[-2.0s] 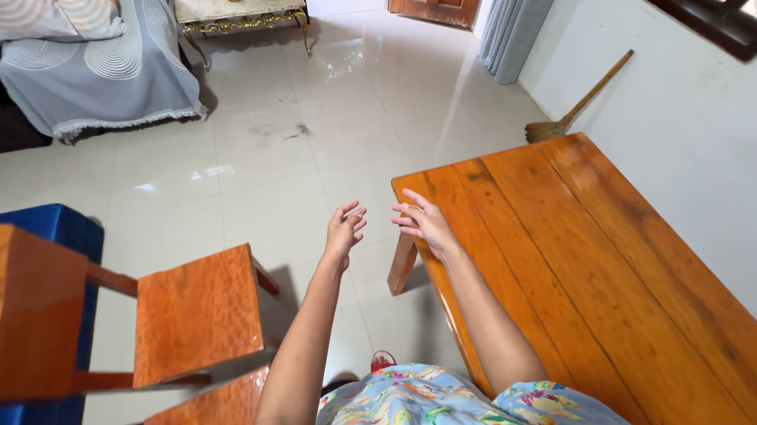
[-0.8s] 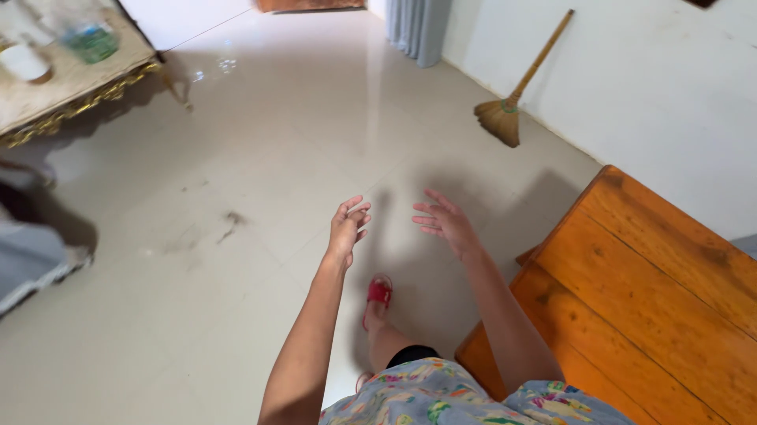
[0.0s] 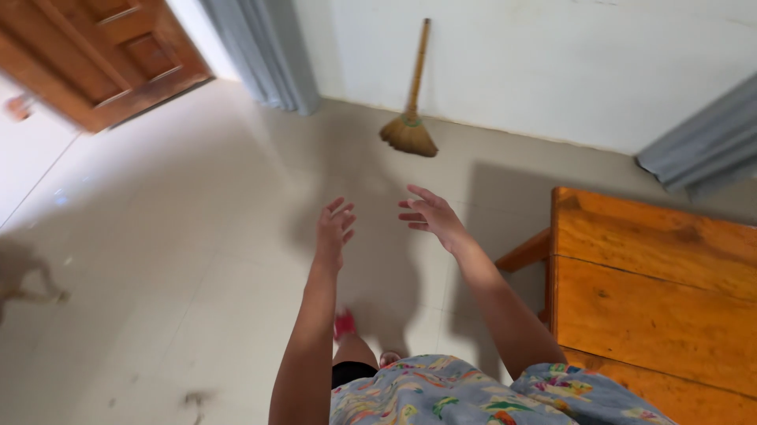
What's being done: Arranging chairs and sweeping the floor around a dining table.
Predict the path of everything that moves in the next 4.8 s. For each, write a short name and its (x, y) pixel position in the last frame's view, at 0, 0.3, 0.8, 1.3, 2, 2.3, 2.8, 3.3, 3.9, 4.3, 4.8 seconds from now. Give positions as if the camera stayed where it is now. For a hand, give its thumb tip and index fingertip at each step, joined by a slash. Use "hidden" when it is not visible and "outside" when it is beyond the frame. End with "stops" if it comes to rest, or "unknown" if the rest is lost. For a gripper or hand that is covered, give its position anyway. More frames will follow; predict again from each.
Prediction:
grass broom with wooden handle: (413, 104) (413, 104) (413, 104) (413, 104) (416, 106) (414, 107) (413, 119) (423, 96) (438, 93) (497, 104) (595, 122)
left hand: (345, 213)/(343, 200) (349, 143)/(350, 134) (356, 71)/(358, 68) (384, 10)/(384, 9) outside (389, 7)/(387, 12) (387, 8)/(387, 12) (407, 1)/(410, 2) (472, 21)/(475, 14) (539, 34)/(546, 31) (641, 41)/(649, 37)
right hand: (411, 201)/(410, 187) (408, 139)/(411, 131) (406, 70)/(411, 69) (426, 11)/(428, 16) (423, 36)/(429, 24) (422, 31)/(426, 22) (425, 54)/(425, 51) (447, 9)/(447, 5) outside outside (658, 40)/(635, 62)

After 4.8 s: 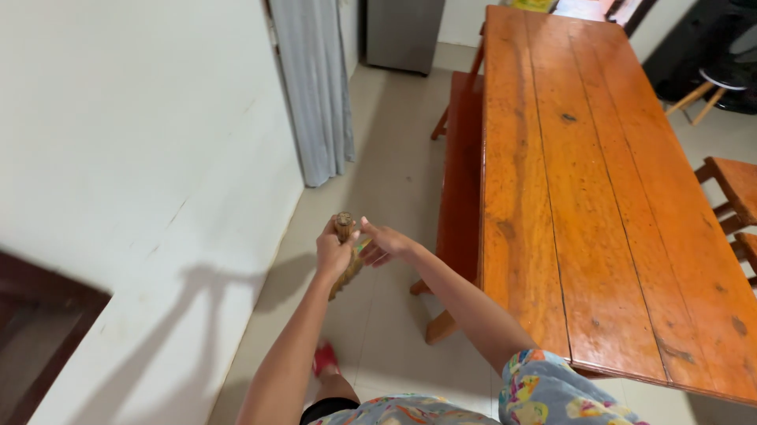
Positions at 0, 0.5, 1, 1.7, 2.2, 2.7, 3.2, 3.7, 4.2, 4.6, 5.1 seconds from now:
grass broom with wooden handle: (348, 250) (366, 186) (390, 153) (410, 79) (419, 45) (431, 33) (452, 14) (467, 11) (476, 7) (474, 10) (480, 21)
left hand: (358, 232)/(350, 222) (365, 156)/(366, 143) (377, 120)/(381, 107) (414, 50)/(415, 59) (421, 12)/(424, 18) outside/(433, 4) outside outside outside outside outside
right hand: (364, 217)/(357, 232) (372, 148)/(356, 157) (395, 106)/(385, 114) (416, 36)/(416, 39) (421, 2)/(424, 8) outside outside outside outside outside outside

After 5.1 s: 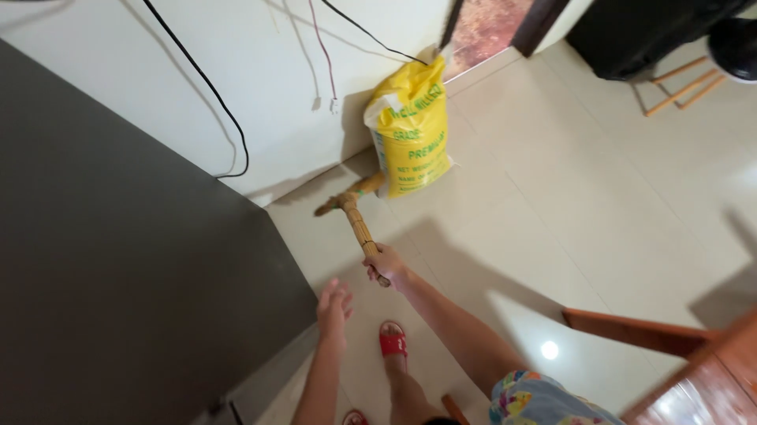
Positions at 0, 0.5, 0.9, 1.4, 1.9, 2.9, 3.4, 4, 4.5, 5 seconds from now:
grass broom with wooden handle: (354, 215) (351, 174) (356, 206) (356, 266) (304, 222) (388, 320) (345, 276) (485, 337) (500, 322) (427, 226)
left hand: (340, 292)/(336, 280) (353, 277)/(348, 270) (352, 295)/(347, 288) (356, 314)/(351, 301) (327, 322)/(331, 313) (345, 355)/(347, 342) (345, 337)/(344, 324) (426, 314)/(425, 305) (444, 295)/(446, 289) (424, 225)/(423, 220)
right hand: (364, 260)/(365, 256) (361, 202)/(360, 201) (375, 231)/(371, 240) (376, 294)/(373, 300) (317, 264)/(319, 263) (394, 370)/(395, 373) (353, 319)/(350, 310) (478, 373)/(475, 379) (458, 366)/(468, 357) (414, 252)/(414, 251)

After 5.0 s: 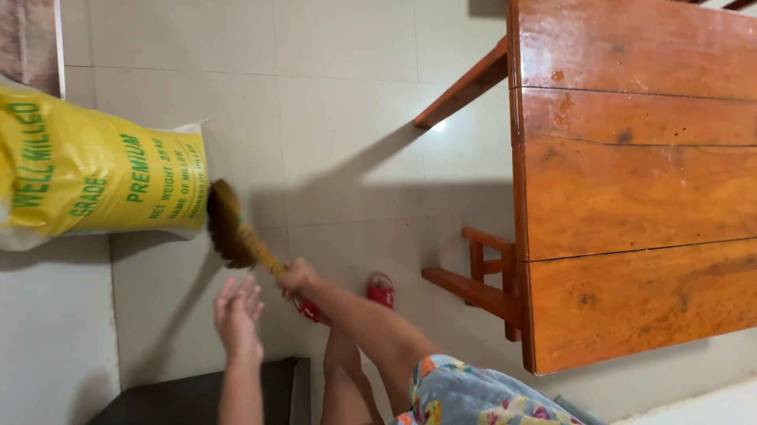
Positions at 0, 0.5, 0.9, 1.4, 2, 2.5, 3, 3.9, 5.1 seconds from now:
grass broom with wooden handle: (254, 246) (387, 177) (440, 178) (253, 137) (402, 171) (407, 207) (412, 251) (393, 285) (498, 408)
left hand: (239, 291)/(234, 278) (300, 243)/(298, 233) (330, 199)/(329, 190) (248, 186)/(247, 178) (256, 175)/(260, 170) (333, 185)/(338, 180) (365, 216)/(368, 209) (454, 346)/(457, 341) (485, 413)/(482, 410)
right hand: (277, 281)/(276, 275) (410, 214)/(409, 211) (432, 223)/(439, 219) (263, 199)/(261, 191) (397, 206)/(399, 203) (374, 281)/(392, 267) (403, 285)/(401, 283) (375, 344)/(378, 334) outside

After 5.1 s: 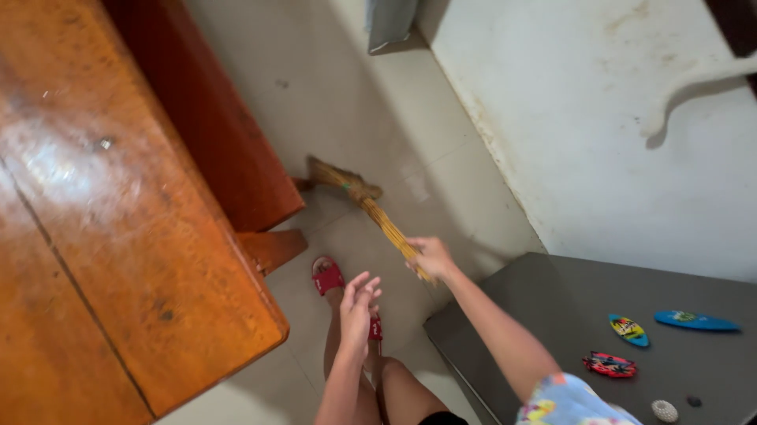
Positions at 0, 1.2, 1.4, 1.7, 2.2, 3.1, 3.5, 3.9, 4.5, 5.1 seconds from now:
grass broom with wooden handle: (373, 209) (467, 272) (422, 224) (360, 147) (475, 169) (427, 148) (466, 127) (554, 221) (501, 187) (404, 39)
left hand: (366, 288)/(368, 275) (397, 160)/(397, 156) (379, 166)/(378, 161) (355, 166)/(356, 162) (408, 170)/(407, 167) (416, 169)/(412, 168) (439, 166)/(435, 162) (473, 168)/(470, 166) (426, 125)/(424, 125) (372, 94)/(373, 96)
right hand: (410, 263)/(405, 240) (442, 290)/(443, 294) (381, 252)/(384, 251) (353, 202)/(353, 198) (468, 255)/(477, 235) (407, 180)/(410, 176) (467, 198)/(463, 179) (530, 269)/(536, 264) (470, 193)/(472, 195) (411, 97)/(410, 89)

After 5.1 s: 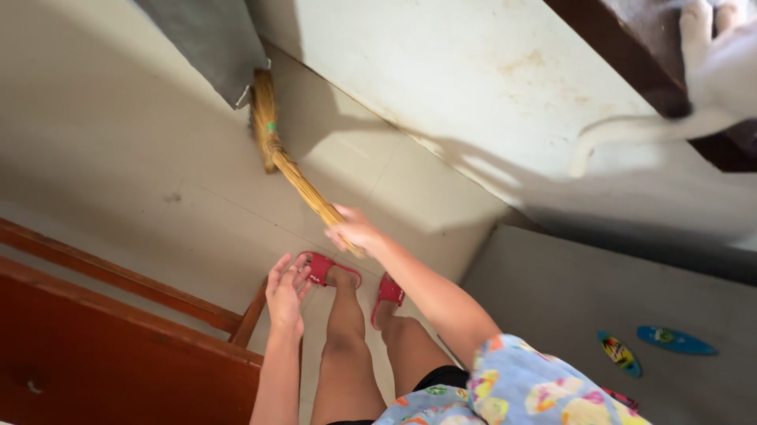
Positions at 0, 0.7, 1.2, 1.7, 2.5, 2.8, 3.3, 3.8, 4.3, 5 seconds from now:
grass broom with wooden handle: (285, 165) (487, 236) (404, 193) (319, 155) (395, 191) (328, 166) (346, 141) (264, 168) (357, 201) (141, 169)
left hand: (290, 267)/(290, 255) (325, 223)/(326, 211) (309, 241)/(309, 230) (284, 243)/(284, 232) (278, 243)/(279, 232) (272, 249)/(273, 238) (260, 254)/(260, 243) (263, 260)/(264, 250) (243, 265)/(246, 253) (228, 294)/(228, 284)
right hand: (330, 233)/(322, 209) (497, 287)/(499, 285) (392, 235)/(395, 238) (371, 220)/(361, 202) (413, 250)/(412, 243) (367, 236)/(360, 211) (373, 207)/(370, 184) (339, 239)/(334, 206) (378, 239)/(380, 239) (222, 198)/(222, 196)

